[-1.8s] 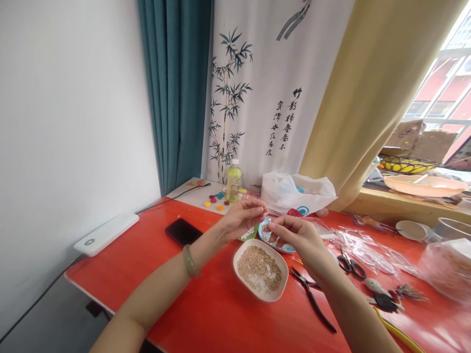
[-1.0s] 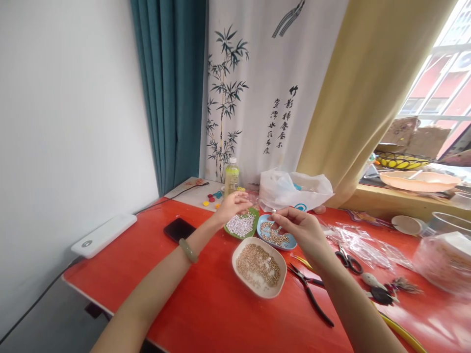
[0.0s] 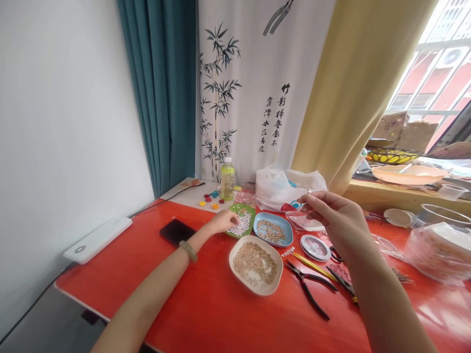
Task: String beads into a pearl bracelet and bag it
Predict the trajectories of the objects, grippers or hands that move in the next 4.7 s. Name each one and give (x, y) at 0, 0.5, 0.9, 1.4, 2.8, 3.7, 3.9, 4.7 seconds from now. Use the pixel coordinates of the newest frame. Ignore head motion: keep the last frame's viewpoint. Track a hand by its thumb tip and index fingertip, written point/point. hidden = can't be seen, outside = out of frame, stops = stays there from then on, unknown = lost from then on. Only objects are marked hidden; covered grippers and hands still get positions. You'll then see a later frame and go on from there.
pearl bead bracelet strand: (308, 192) (307, 192) (303, 194) (302, 195) (289, 200) (302, 196) (299, 196) (263, 216)
left hand: (234, 227)/(239, 226) (240, 232)/(241, 232) (242, 223)/(243, 222) (233, 234)/(236, 232) (252, 243)/(255, 242) (259, 289)/(261, 290) (269, 263)/(271, 264) (256, 205)/(254, 203)
right hand: (305, 196)/(302, 201) (304, 197)/(301, 201) (300, 198)/(296, 203) (299, 199)/(297, 204) (286, 203)/(286, 211) (299, 201)/(297, 205) (297, 200)/(295, 207) (263, 220)/(266, 230)

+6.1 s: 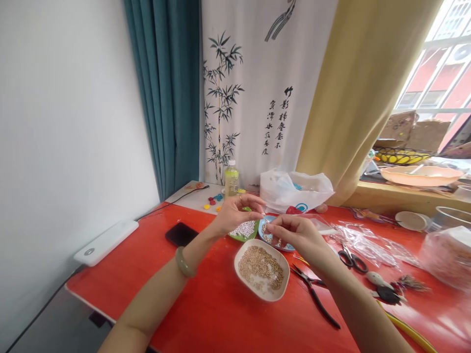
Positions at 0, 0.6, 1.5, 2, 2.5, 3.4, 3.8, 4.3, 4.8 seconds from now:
pearl bead bracelet strand: (266, 221) (275, 214) (315, 195) (316, 194) (316, 194) (269, 217) stops
left hand: (264, 218)/(264, 206) (255, 208)/(252, 198) (269, 280)/(271, 278) (268, 282)/(272, 282) (273, 267)/(275, 268) (259, 209)/(258, 205) (259, 210)/(257, 206) (261, 212)/(258, 208) (258, 205)/(261, 199)
right hand: (266, 225)/(270, 235) (274, 216)/(276, 223) (312, 202)/(309, 205) (314, 201)/(310, 207) (313, 201)/(310, 206) (269, 221)/(272, 230) stops

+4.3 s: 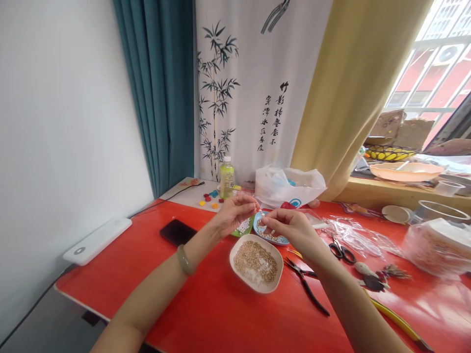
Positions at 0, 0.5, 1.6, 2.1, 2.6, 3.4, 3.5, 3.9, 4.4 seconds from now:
pearl bead bracelet strand: (261, 214) (263, 213) (279, 202) (279, 202) (277, 203) (262, 213) stops
left hand: (256, 207)/(254, 203) (253, 201)/(256, 194) (234, 231)/(237, 230) (237, 232)/(238, 232) (251, 210)/(251, 209) (255, 203)/(254, 198) stops
right hand: (261, 218)/(263, 227) (263, 217)/(264, 224) (279, 207)/(281, 216) (279, 207)/(281, 216) (277, 208)/(279, 216) (264, 216)/(265, 225) stops

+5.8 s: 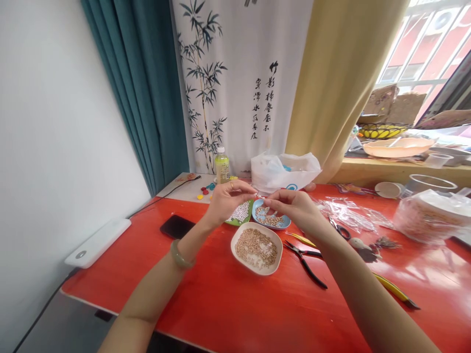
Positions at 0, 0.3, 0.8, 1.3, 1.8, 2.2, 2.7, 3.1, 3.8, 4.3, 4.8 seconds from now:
pearl bead bracelet strand: (261, 197) (267, 203) (272, 220) (270, 225) stops
left hand: (257, 197)/(256, 194) (263, 202)/(261, 199) (270, 217)/(268, 214) (270, 221)/(269, 219) (270, 222)/(269, 219) (268, 220)/(267, 217) (269, 221)/(267, 217) (269, 221)/(268, 217) (267, 215)/(265, 208) (268, 218)/(265, 213) (268, 218)/(265, 214)
right hand: (263, 200)/(266, 208) (269, 208)/(274, 216) (273, 223)/(274, 230) (272, 228)/(272, 234) (271, 230)/(270, 224) (273, 228)/(273, 226) (274, 228)/(274, 226) (275, 228)/(275, 226) stops

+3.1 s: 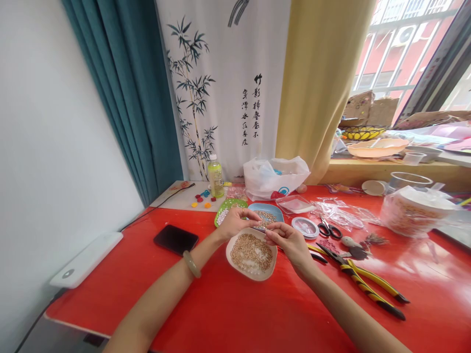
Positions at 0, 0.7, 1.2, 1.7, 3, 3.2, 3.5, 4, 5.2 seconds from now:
left hand: (261, 225)/(260, 222) (259, 219)/(257, 213) (259, 222)/(257, 218) (259, 222)/(257, 219) (262, 226)/(260, 223) (261, 224)/(260, 223) (263, 225)/(261, 225) (257, 218)/(261, 220) (263, 263)/(267, 263)

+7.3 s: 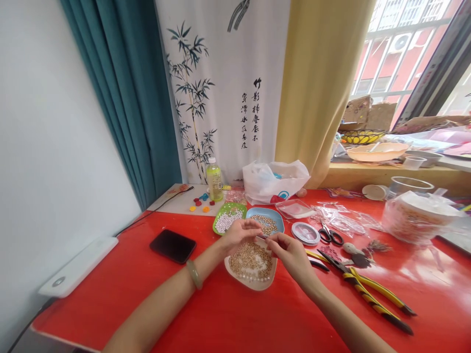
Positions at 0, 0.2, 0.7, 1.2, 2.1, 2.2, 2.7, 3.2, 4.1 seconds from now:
left hand: (262, 232)/(260, 228) (263, 233)/(262, 230) (245, 221)/(244, 221) (232, 229)/(234, 228) (252, 225)/(252, 223) (254, 226)/(253, 223) (259, 230)/(256, 226) stops
right hand: (269, 241)/(268, 247) (266, 237)/(266, 245) (273, 231)/(270, 234) (271, 232)/(268, 236) (267, 237)/(267, 248) (267, 238)/(268, 249) (269, 240)/(269, 249) stops

